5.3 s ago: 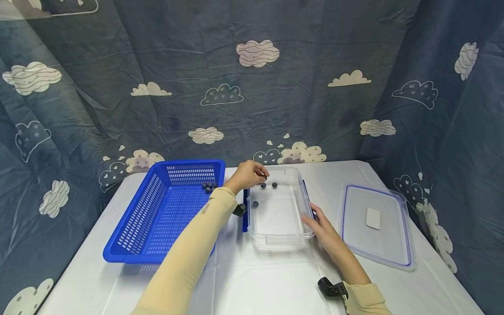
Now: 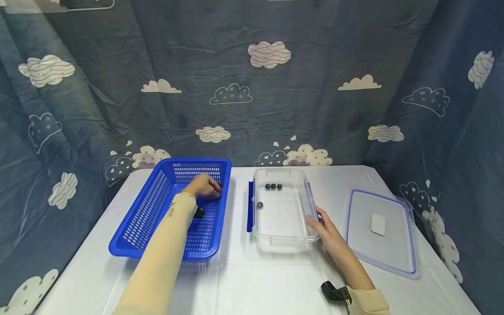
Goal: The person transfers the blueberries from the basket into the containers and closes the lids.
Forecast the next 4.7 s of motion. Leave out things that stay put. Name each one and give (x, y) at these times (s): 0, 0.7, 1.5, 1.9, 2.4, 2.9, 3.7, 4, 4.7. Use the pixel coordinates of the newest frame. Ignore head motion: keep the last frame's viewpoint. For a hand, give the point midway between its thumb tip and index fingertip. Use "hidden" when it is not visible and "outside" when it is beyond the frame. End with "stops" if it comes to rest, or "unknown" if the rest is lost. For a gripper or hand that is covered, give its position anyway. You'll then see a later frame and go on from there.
blueberry: hidden hidden (213, 173) (223, 170) (246, 169) (269, 174) (276, 201) stops
left hand: (228, 194) (219, 190) (223, 171) (232, 167) (254, 167) (275, 176) (284, 182) (283, 183) (266, 170)

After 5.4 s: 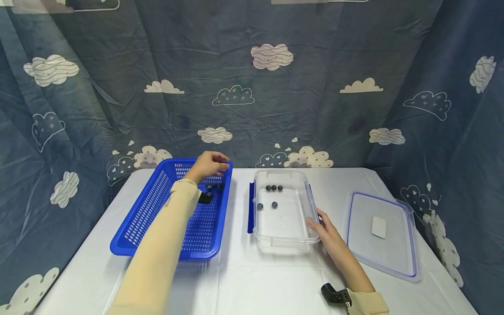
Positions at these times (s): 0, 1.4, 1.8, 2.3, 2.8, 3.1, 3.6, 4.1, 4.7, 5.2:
blueberry: hidden hidden hidden (209, 189) (209, 190) (209, 190) (208, 189) (210, 179) (223, 171) (231, 169)
left hand: (237, 164) (221, 188) (218, 191) (216, 193) (216, 193) (215, 192) (216, 191) (218, 179) (232, 171) (238, 167)

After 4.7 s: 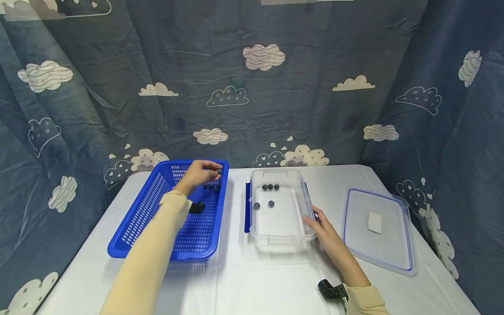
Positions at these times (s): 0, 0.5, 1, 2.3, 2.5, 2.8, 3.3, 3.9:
blueberry: (219, 171) (226, 169) (240, 167) (265, 192) stops
left hand: (228, 172) (234, 167) (249, 167) (270, 174) (267, 171) (261, 169) (252, 167) (240, 164)

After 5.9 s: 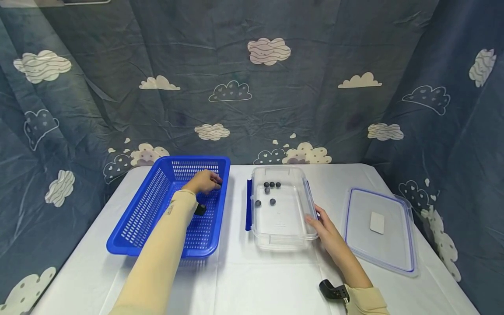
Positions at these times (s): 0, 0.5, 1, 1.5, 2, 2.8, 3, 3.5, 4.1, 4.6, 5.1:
blueberry: hidden hidden hidden hidden (216, 184) (220, 177) (221, 173) (227, 165) (238, 161) (256, 165) (271, 174)
left hand: (228, 185) (227, 187) (226, 188) (225, 190) (224, 188) (229, 177) (231, 173) (235, 165) (247, 161) (264, 164) (279, 175)

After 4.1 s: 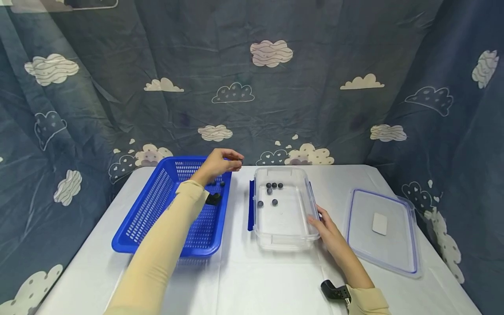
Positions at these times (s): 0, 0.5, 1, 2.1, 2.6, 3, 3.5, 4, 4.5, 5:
blueberry: (241, 162) (258, 165) (273, 175) (297, 193) stops
left hand: (249, 161) (266, 165) (281, 175) (283, 184) (278, 179) (266, 173) (253, 163) (233, 162) (223, 173) (223, 179)

